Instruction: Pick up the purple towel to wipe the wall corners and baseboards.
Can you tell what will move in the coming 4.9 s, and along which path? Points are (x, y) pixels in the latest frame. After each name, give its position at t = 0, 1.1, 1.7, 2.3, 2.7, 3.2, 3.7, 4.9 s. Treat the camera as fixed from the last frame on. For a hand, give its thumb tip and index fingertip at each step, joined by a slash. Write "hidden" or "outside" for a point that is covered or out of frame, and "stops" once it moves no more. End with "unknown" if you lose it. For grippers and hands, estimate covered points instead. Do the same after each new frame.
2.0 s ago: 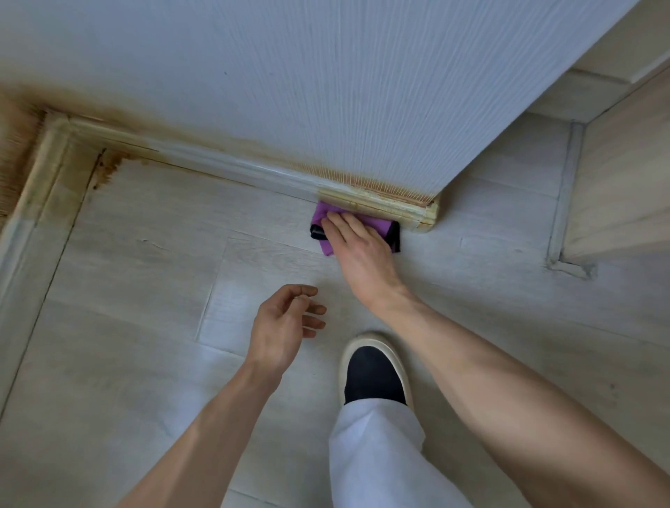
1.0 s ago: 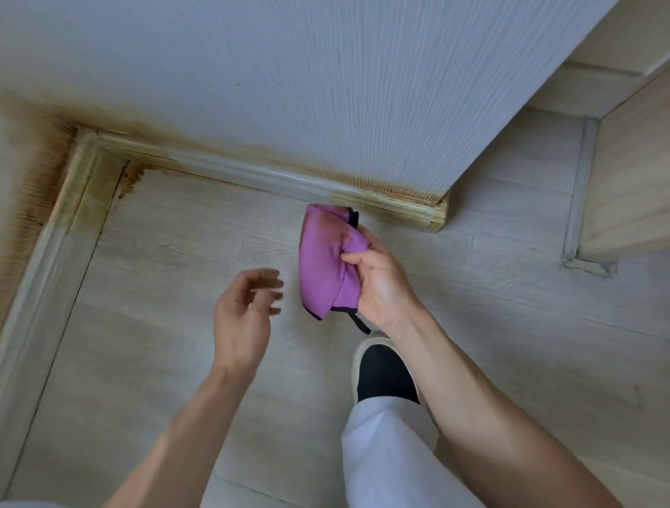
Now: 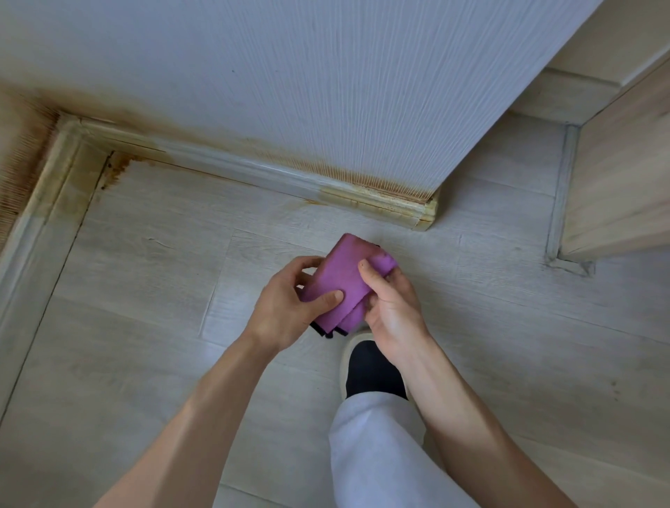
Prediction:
purple towel with black trim: (345, 283) (355, 269) (336, 279) (326, 266) (328, 268) (329, 270) (328, 269) (357, 266)
left hand: (344, 293)/(328, 262) (351, 257)/(346, 270) (320, 253)/(321, 278) (277, 260)/(288, 262) (308, 289)/(295, 296) (307, 296)/(287, 294) (302, 267)/(304, 273) (352, 275)/(347, 272)
right hand: (357, 264)/(356, 257) (360, 257)/(346, 261) (348, 258)/(340, 250) (359, 238)/(360, 230) (361, 274)/(376, 277) (358, 271)/(379, 270) (351, 282)/(358, 274) (371, 253)/(361, 252)

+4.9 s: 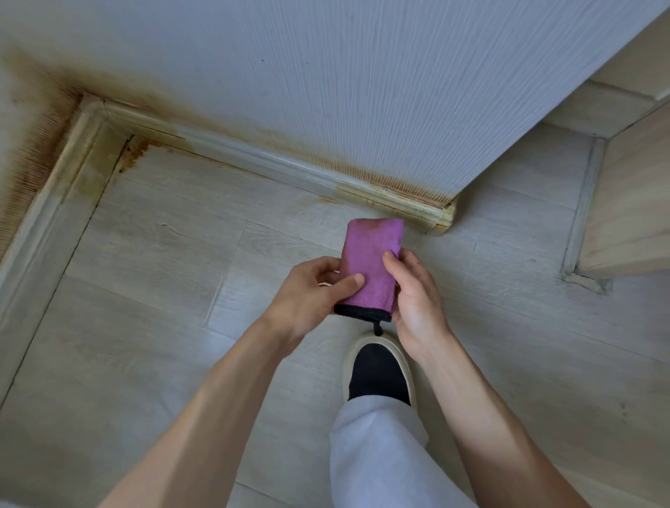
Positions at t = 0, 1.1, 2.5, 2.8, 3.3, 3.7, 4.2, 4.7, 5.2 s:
purple towel with black trim: (370, 267) (382, 278) (338, 229) (334, 228) (309, 216) (306, 219) (347, 238) (283, 208) (258, 200)
left hand: (364, 276)/(359, 272) (361, 271)/(363, 261) (332, 228)/(326, 222) (328, 230)/(318, 221) (302, 228)/(301, 216) (307, 231)/(305, 216) (350, 261)/(345, 245) (286, 228)/(285, 220) (261, 214)/(258, 211)
right hand: (384, 254)/(375, 253) (406, 275)/(408, 277) (350, 254)/(360, 219) (341, 252)/(353, 215) (306, 248)/(326, 199) (306, 251)/(323, 208) (367, 283)/(354, 223) (303, 228)/(288, 185) (276, 217)/(262, 181)

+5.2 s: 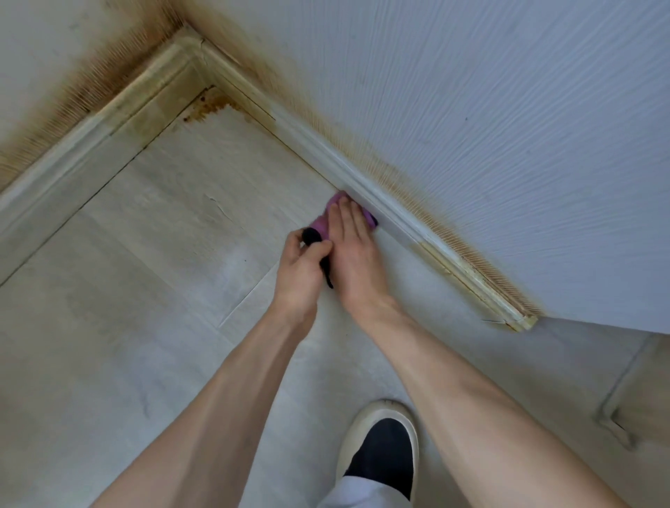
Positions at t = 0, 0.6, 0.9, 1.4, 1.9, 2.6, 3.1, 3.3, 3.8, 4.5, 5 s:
purple towel with black trim: (330, 221) (355, 253) (296, 195) (305, 213) (479, 359) (524, 425) (585, 352) (589, 287) (528, 326) (587, 292) (528, 337)
left hand: (333, 243)/(326, 233) (353, 272)/(351, 265) (297, 213)/(292, 202) (247, 218)/(272, 218) (442, 335)/(439, 347) (508, 426)/(490, 404) (451, 343)/(445, 343) (454, 335)/(436, 337) (463, 326)/(436, 336) (459, 323)/(436, 339) (456, 320)/(438, 337)
right hand: (337, 242)/(339, 200) (362, 281)/(369, 238) (303, 210)/(305, 167) (301, 230)/(297, 205) (487, 358)/(479, 327) (546, 432)/(542, 416) (613, 340)/(611, 340) (619, 263)/(614, 260) (546, 311)/(541, 307) (603, 273)/(598, 271) (539, 317)/(535, 310)

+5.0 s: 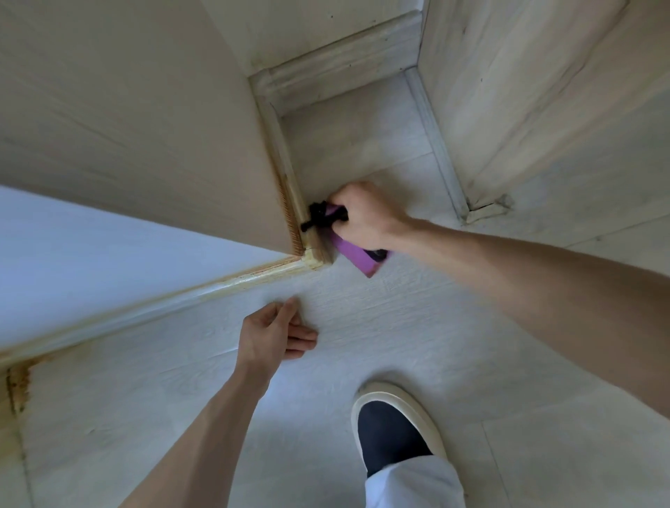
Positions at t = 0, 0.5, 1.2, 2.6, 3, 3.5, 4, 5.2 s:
purple towel with black trim: (352, 243) (330, 218) (364, 283) (312, 134) (322, 196) (313, 180) (314, 177) (346, 195)
right hand: (338, 225)/(333, 222) (325, 190)/(316, 191) (354, 254)/(342, 261) (312, 135)/(304, 127) (329, 192)/(313, 198) (312, 176)/(310, 176) (310, 170)/(307, 167) (358, 196)/(341, 185)

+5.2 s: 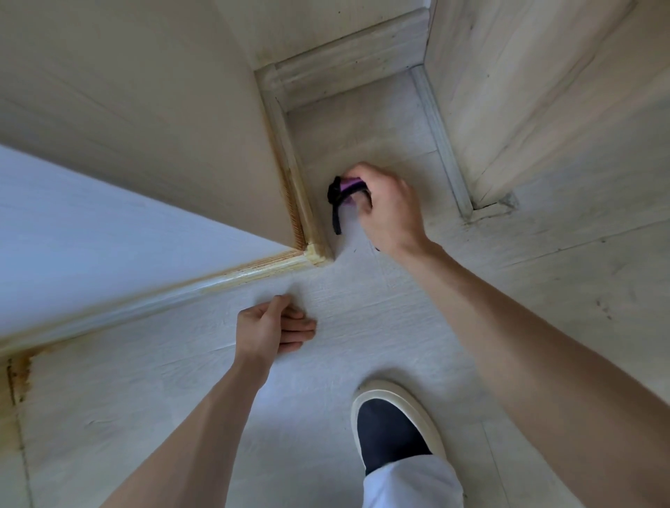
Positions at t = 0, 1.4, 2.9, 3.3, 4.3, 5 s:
purple towel with black trim: (350, 192) (314, 179) (300, 175) (301, 168) (328, 168) (309, 159)
right hand: (362, 193)/(345, 182) (319, 169)/(299, 151) (318, 170)/(298, 165) (318, 159)/(292, 159) (339, 155)/(310, 155) (312, 150)/(292, 133)

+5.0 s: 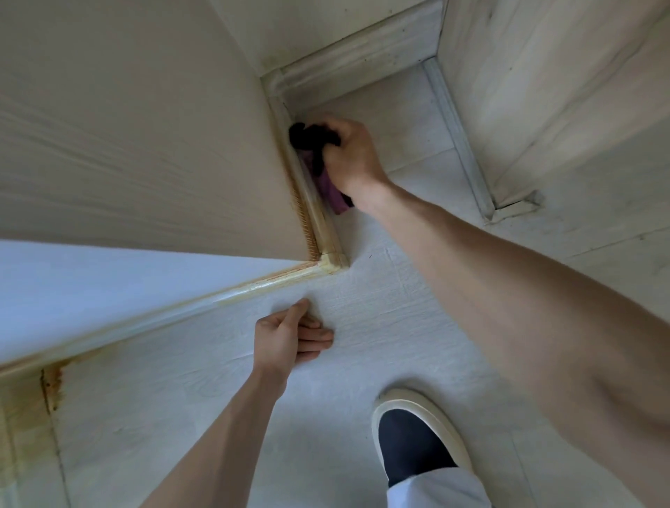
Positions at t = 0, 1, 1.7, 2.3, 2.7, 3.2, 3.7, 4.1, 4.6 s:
purple towel with black trim: (319, 166) (344, 227) (312, 182) (327, 220) (331, 208) (311, 202) (312, 207) (314, 213) (326, 224)
right hand: (322, 155)/(301, 139) (353, 222)/(326, 209) (322, 175)/(313, 182) (352, 207)/(327, 215) (331, 193)/(318, 191) (325, 195)/(317, 196) (321, 199)/(316, 201) (331, 199)/(317, 204) (339, 214)/(327, 223)

